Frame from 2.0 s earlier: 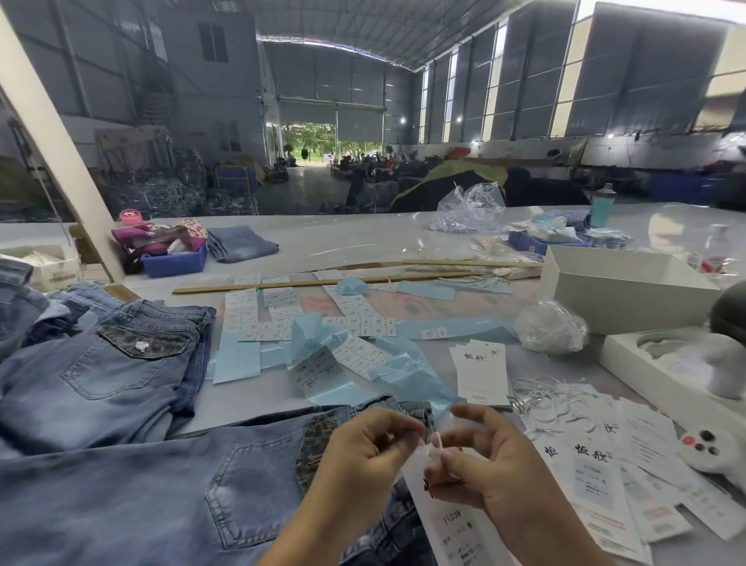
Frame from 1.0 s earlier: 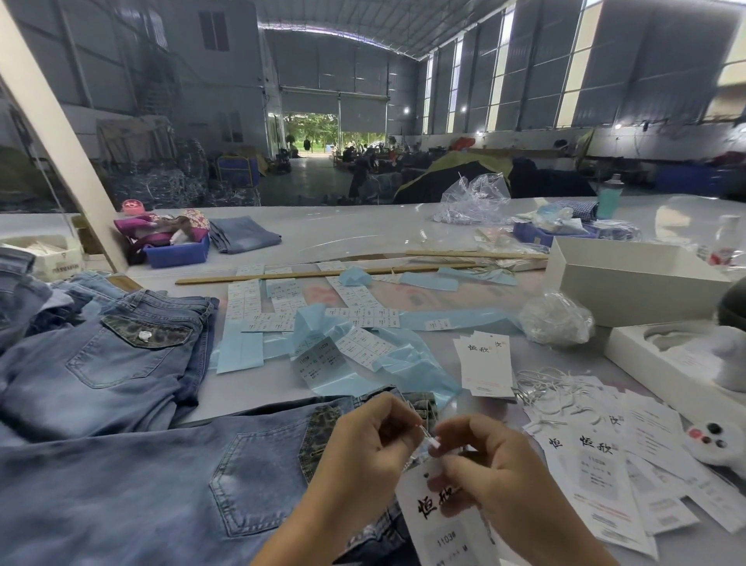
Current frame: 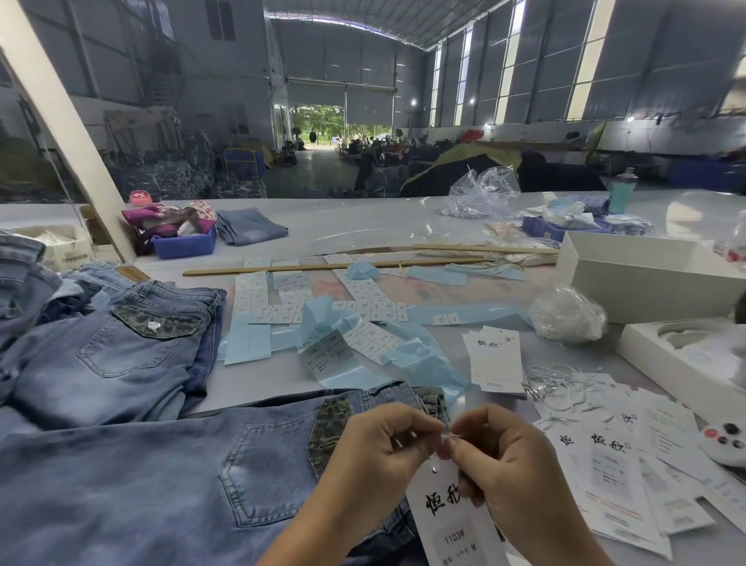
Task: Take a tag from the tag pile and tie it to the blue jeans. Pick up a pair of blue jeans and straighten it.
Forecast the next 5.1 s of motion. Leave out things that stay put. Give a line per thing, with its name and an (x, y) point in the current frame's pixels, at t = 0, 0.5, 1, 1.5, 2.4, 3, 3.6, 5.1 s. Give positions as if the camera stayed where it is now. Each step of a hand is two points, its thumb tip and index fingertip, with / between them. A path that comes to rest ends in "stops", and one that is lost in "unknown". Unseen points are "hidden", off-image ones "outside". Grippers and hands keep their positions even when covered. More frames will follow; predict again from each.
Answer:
white hang tag with string: (451, 517) (445, 512) (437, 512) (428, 516) hidden hidden hidden hidden
blue jeans with camouflage pocket flap: (124, 351) (124, 351) (124, 351) (124, 351) (124, 351) (124, 351) (115, 347) (126, 375)
left hand: (440, 436)/(452, 432) (434, 435)/(450, 418) (433, 444)/(440, 415) (433, 461)/(438, 437) (208, 386)/(205, 388) (155, 374)/(152, 366) (142, 360)/(138, 364) (125, 345)/(95, 329)
right hand: (440, 443)/(450, 445) (445, 442)/(451, 423) (438, 449)/(446, 422) (432, 467)/(434, 439) (216, 395)/(215, 399) (179, 359)/(179, 353) (175, 330)/(213, 333) (157, 349)/(171, 339)

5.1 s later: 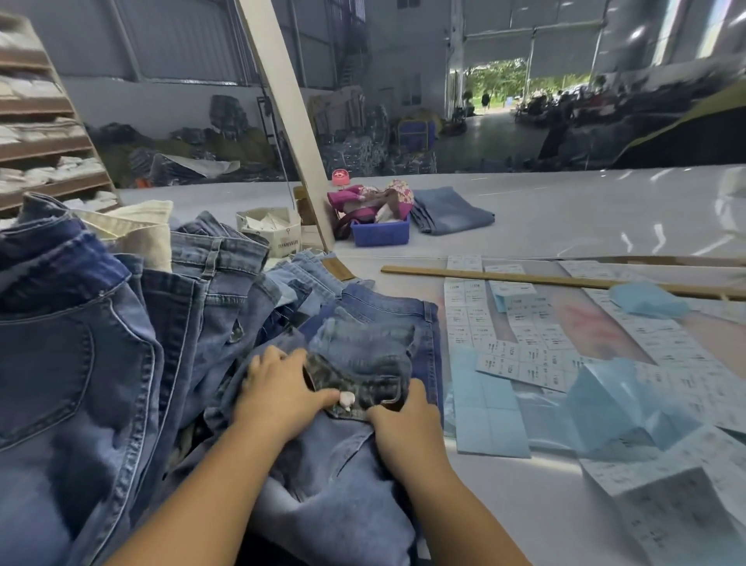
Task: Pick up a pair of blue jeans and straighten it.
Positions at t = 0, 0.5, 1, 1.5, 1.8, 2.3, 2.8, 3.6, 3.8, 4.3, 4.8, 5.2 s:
blue jeans with camouflage pocket flap: (338, 432) (330, 399) hidden hidden hidden outside hidden hidden hidden hidden hidden outside
left hand: (338, 387)/(307, 355) (315, 341)/(306, 320) unknown
right hand: (375, 407)/(390, 391) (350, 399)/(404, 352) unknown

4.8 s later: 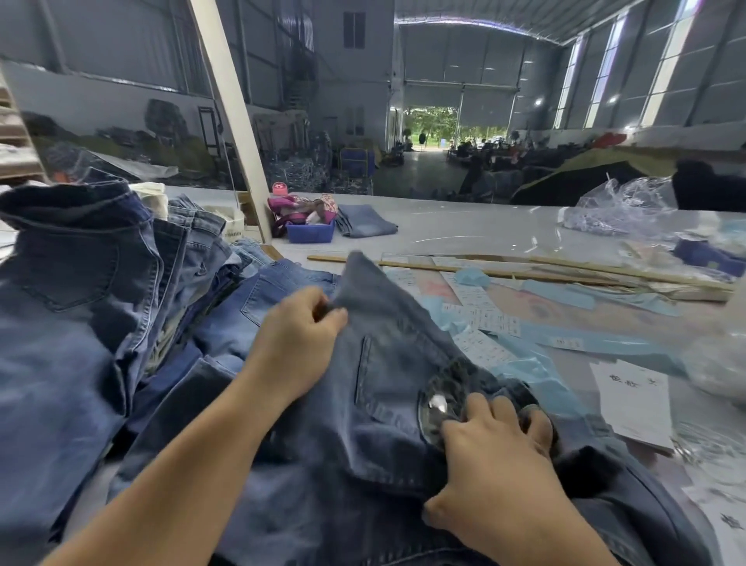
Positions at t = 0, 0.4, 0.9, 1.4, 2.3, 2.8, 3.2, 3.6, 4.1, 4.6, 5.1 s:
blue jeans with camouflage pocket flap: (390, 391) (355, 398) (357, 394) (359, 387) (273, 407) (256, 420) (280, 422) (288, 437) (315, 442) (371, 397) (389, 430)
left hand: (345, 306)/(327, 326) (301, 330)/(324, 349) (333, 403)/(336, 409) (289, 417)/(282, 393) (196, 402)/(185, 408) (96, 425)/(81, 432) (208, 425)/(141, 387) (169, 440)/(32, 397) (294, 518)/(286, 475) (332, 316)/(332, 314) (381, 452)/(370, 437)
right hand: (427, 493)/(446, 444) (333, 481)/(366, 379) (266, 460)/(308, 392) (369, 384)/(367, 378) (211, 494)/(224, 421) (306, 505)/(302, 436) (358, 454)/(366, 457) (342, 469)/(366, 485) (486, 436)/(511, 415) (576, 322)/(584, 330) (580, 422)/(600, 420)

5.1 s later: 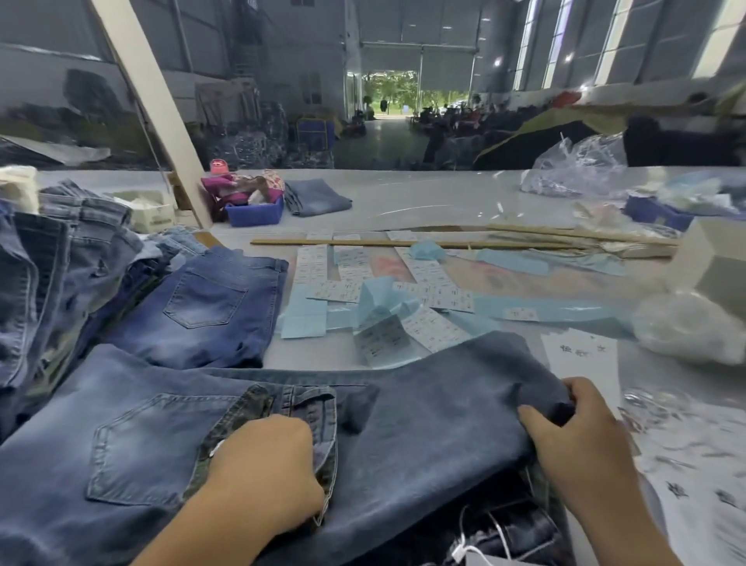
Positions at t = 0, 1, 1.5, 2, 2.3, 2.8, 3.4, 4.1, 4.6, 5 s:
blue jeans with camouflage pocket flap: (315, 443) (333, 465) (333, 459) (327, 461) (307, 463) (312, 472) (292, 471) (297, 471) (299, 468) (299, 456)
left hand: (308, 470)/(293, 455) (551, 533)/(498, 474) (568, 563)/(515, 480) (485, 495)/(492, 506) (455, 487)/(457, 470) (446, 474)/(455, 457) (470, 470)/(466, 417) (450, 443)/(426, 454) (455, 476)/(420, 481) (522, 448)/(514, 427)
right hand: (525, 409)/(545, 406) (563, 470)/(596, 438) (597, 509)/(616, 492) (554, 493)/(572, 527) (534, 490)/(530, 513) (487, 457)/(519, 505) (479, 422)/(446, 425) (484, 426)/(449, 434) (504, 453)/(497, 480) (543, 372)/(554, 366)

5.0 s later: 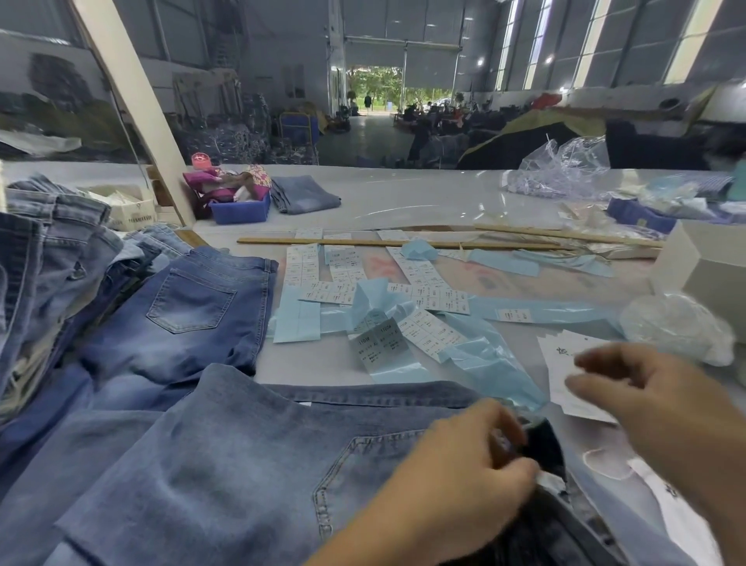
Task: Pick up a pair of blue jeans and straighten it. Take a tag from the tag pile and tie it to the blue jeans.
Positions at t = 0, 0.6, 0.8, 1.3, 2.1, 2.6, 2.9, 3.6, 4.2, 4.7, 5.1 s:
blue jeans with camouflage pocket flap: (297, 467) (332, 445) stops
blue backing strip with white stickers: (328, 292) (328, 292) (328, 292) (328, 292) (340, 301) (335, 297) (330, 296) (317, 285) (321, 301) stops
left hand: (540, 462)/(529, 439) (343, 325)/(343, 329) (319, 338)/(318, 325) (323, 339)/(315, 331) (302, 332)/(306, 338) (297, 320)/(302, 325) (297, 320)/(301, 325) (282, 298)/(287, 309) (286, 305)/(299, 306) (290, 317)/(301, 318) (291, 319)/(303, 319)
right hand: (555, 381)/(567, 375) (364, 291)/(367, 288) (358, 322)/(357, 315) (330, 320)/(328, 314) (312, 317)/(309, 313) (309, 320)/(330, 314) (309, 310)/(325, 307) (308, 312)/(305, 307) (294, 319)/(296, 312) (297, 315)/(304, 313) (298, 323)/(307, 321)

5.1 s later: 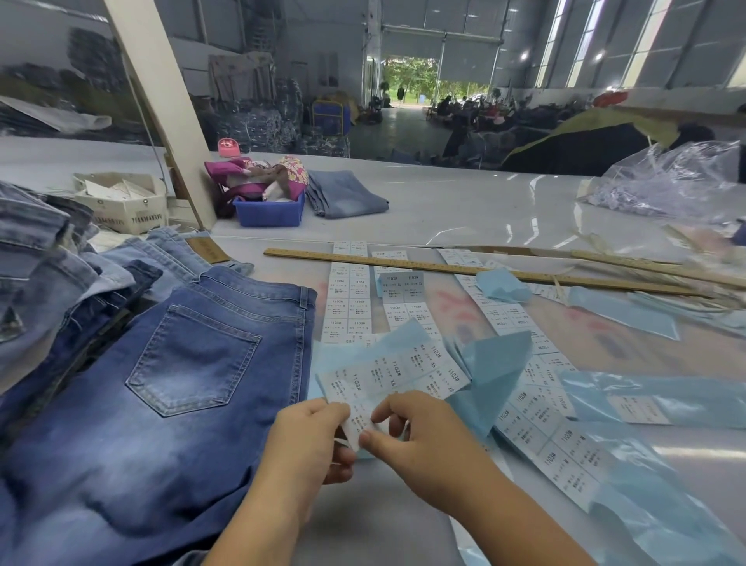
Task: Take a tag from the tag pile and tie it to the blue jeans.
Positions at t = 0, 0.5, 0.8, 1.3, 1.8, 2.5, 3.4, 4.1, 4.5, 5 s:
blue backing strip with white stickers: (393, 377) (405, 375) (405, 377) (400, 376) (417, 367) (427, 369) stops
small white size sticker: (354, 431) (364, 437) (371, 440) (403, 415) (603, 481) outside outside outside outside outside
left hand: (344, 413)/(362, 414) (360, 413)/(377, 417) (355, 419)/(374, 422) (338, 415)/(354, 423) (477, 416)/(446, 477) outside outside outside outside outside
right hand: (357, 430)/(371, 421) (354, 421)/(380, 432) (362, 429)/(376, 433) (409, 415)/(417, 418) (738, 518)/outside outside outside outside outside outside

